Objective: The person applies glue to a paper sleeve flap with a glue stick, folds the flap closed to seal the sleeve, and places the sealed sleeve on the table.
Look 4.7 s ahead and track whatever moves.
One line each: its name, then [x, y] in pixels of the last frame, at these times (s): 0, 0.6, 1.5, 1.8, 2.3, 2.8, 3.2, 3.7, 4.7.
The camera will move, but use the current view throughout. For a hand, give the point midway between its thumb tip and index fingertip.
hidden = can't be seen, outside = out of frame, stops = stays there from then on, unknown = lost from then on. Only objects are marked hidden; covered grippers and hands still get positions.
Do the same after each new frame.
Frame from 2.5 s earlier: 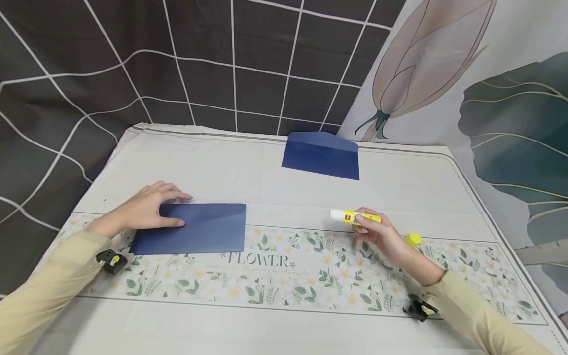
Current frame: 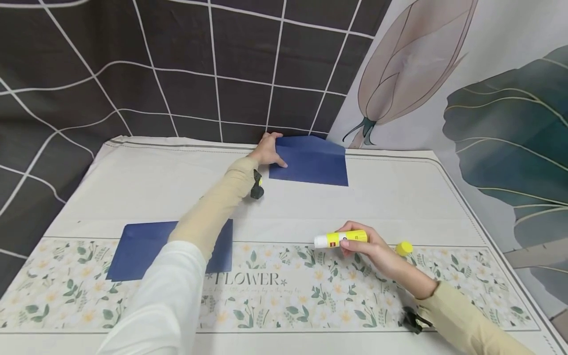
blue paper sleeve: [309, 165] [305, 164] [296, 211] [294, 232] [292, 256] [294, 261] stops
left hand: [288, 150] [279, 146] [266, 187] [263, 207] [259, 233] [261, 237] [261, 237] [279, 278] [284, 311]

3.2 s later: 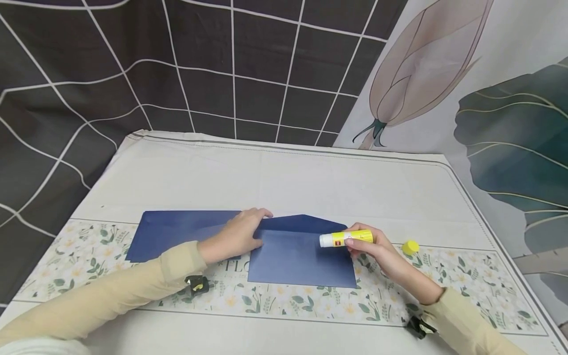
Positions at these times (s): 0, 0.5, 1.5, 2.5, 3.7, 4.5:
yellow and white glue stick: [346, 238] [348, 232] [354, 233] [352, 227] [342, 229] [330, 224]
left hand: [271, 229] [288, 269] [292, 300] stops
right hand: [350, 242] [351, 234] [354, 236] [353, 232] [342, 234] [330, 231]

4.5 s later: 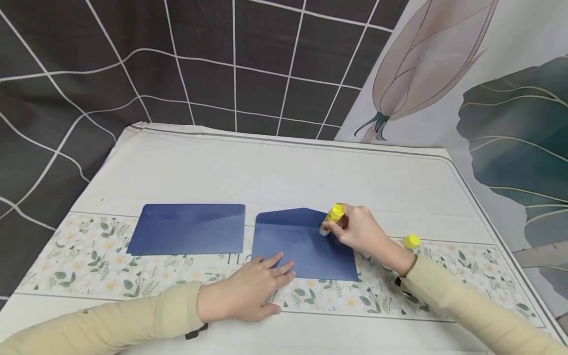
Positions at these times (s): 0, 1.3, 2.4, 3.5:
yellow and white glue stick: [332, 219] [290, 215] [270, 214] [261, 217]
right hand: [332, 226] [288, 222] [268, 221] [260, 223]

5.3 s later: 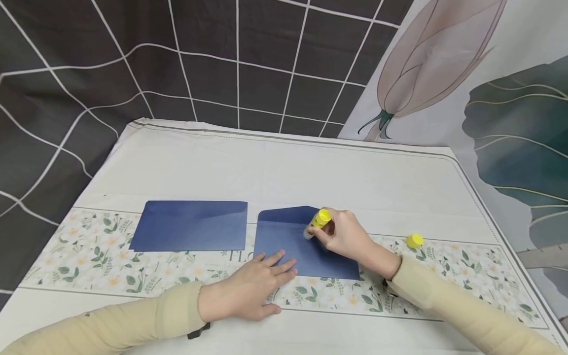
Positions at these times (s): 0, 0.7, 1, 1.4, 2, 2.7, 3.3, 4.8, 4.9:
yellow and white glue stick: [318, 223] [338, 224] [347, 226] [353, 227] [362, 227] [369, 226] [355, 220] [341, 206] [340, 202]
right hand: [315, 230] [337, 231] [347, 233] [353, 234] [363, 236] [369, 234] [356, 227] [340, 207] [339, 204]

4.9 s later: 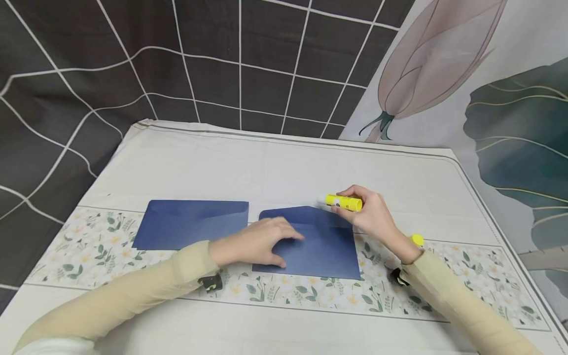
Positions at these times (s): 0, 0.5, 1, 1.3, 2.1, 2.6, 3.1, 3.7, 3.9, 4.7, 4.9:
yellow and white glue stick: [340, 202] [329, 196] [326, 199] [328, 201] [320, 210] [319, 212] [320, 217] stops
left hand: [299, 254] [300, 235] [298, 229] [299, 230] [298, 243] [301, 246] [313, 250] [314, 256] [314, 257] [300, 259] [292, 256]
right hand: [340, 204] [331, 198] [328, 199] [331, 202] [322, 212] [321, 214] [321, 220] stops

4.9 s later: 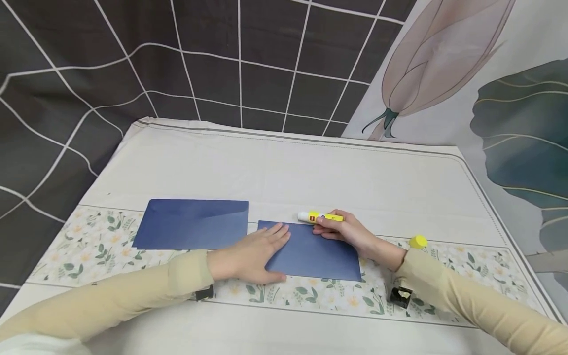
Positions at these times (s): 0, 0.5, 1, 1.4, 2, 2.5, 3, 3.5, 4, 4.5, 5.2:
blue paper sleeve: [307, 250] [307, 250] [307, 250] [307, 250] [307, 250] [307, 250] [307, 251] [307, 251] [307, 250] [301, 238] [223, 231]
yellow and white glue stick: [320, 217] [323, 216] [324, 216] [325, 216] [326, 217] [331, 216] [335, 219] [335, 218] [341, 212] [355, 204] [368, 210]
left hand: [292, 257] [280, 253] [275, 252] [273, 246] [273, 248] [273, 248] [272, 248] [281, 240] [281, 240] [273, 221] [204, 209]
right hand: [323, 222] [325, 219] [324, 218] [326, 218] [329, 220] [333, 220] [336, 222] [337, 222] [343, 215] [359, 208] [373, 215]

